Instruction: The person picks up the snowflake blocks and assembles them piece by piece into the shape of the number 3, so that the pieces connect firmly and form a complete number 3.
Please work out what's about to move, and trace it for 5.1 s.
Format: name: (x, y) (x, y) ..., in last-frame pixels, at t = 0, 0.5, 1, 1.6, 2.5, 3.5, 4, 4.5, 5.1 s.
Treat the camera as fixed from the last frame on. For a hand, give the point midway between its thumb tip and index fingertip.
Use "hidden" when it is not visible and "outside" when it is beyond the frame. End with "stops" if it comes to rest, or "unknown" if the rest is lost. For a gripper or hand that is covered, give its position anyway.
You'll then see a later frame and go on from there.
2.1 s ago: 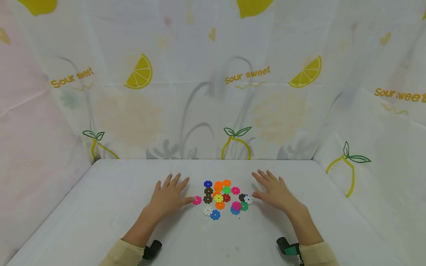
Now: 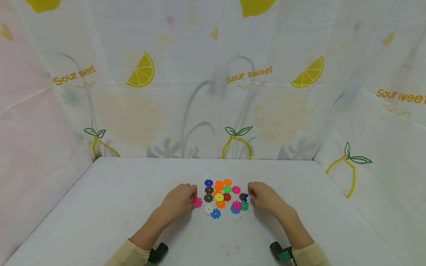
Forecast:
pink snowflake block: (198, 202) (199, 202) (198, 201) (203, 198) (209, 196) (214, 198) stops
white snowflake block: (250, 199) (250, 199) (246, 198) (242, 196) (228, 195) (222, 196) stops
left hand: (191, 204) (194, 203) (193, 201) (197, 199) (204, 197) (209, 198) stops
right hand: (246, 200) (245, 199) (244, 198) (238, 197) (226, 198) (220, 200) stops

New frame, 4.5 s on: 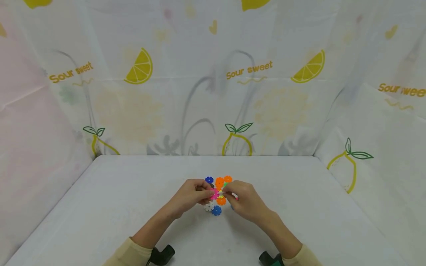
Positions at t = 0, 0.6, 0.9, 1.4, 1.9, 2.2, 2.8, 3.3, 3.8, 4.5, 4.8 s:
white snowflake block: (222, 193) (220, 192) (220, 192) (221, 190) (221, 185) (219, 184) (220, 190) (220, 190) (220, 190) stops
pink snowflake block: (237, 202) (237, 202) (237, 202) (237, 202) (237, 202) (237, 202) (237, 202) (235, 204) (236, 207) (230, 196) (230, 193)
right hand: (219, 197) (219, 197) (218, 196) (218, 193) (220, 192) (225, 196) (231, 204) (231, 206) (232, 206) (229, 196) (229, 192)

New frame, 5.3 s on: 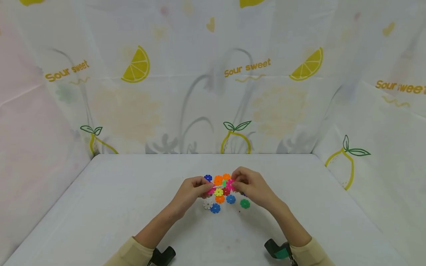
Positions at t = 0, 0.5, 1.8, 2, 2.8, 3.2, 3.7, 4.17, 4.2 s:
pink snowflake block: (211, 191) (212, 191) (212, 189) (212, 189) (211, 189) (211, 189) (208, 197) (206, 200) (206, 201)
white snowflake block: (218, 187) (218, 187) (218, 187) (218, 187) (217, 187) (216, 186) (214, 193) stops
pink snowflake block: (230, 185) (228, 188) (226, 188) (226, 188) (225, 187) (224, 186) (221, 189) stops
right hand: (228, 183) (225, 185) (223, 184) (223, 184) (222, 183) (221, 182) (218, 185) stops

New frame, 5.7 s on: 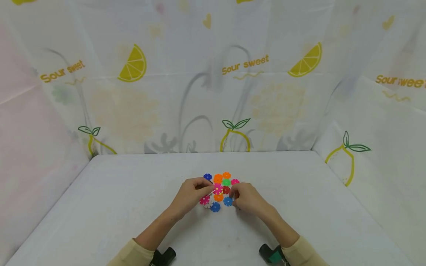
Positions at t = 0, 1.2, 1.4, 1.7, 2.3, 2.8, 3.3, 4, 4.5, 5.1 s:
blue snowflake block: (228, 201) (225, 200) (225, 193) (225, 187) stops
right hand: (227, 203) (222, 200) (222, 193) (224, 187) (220, 187) stops

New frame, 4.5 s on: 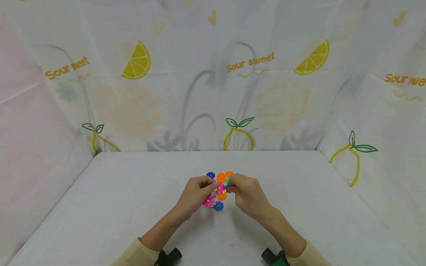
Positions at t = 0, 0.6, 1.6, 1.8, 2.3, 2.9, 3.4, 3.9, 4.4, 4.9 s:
blue snowflake block: (227, 187) (226, 187) (227, 182) (227, 181) (228, 184) (228, 185) (228, 186) (226, 180) stops
right hand: (225, 189) (224, 189) (223, 184) (224, 183) (226, 185) (227, 186) (228, 187) (223, 184) (226, 180) (231, 183)

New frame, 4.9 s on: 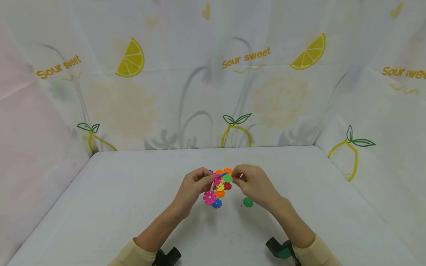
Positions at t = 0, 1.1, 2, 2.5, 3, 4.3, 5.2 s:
green snowflake block: (248, 202) (246, 204) (239, 181) (238, 175) (235, 176) (234, 182) (229, 181)
right hand: (228, 181) (242, 206) (235, 182) (234, 175) (232, 175) (229, 180) (224, 178)

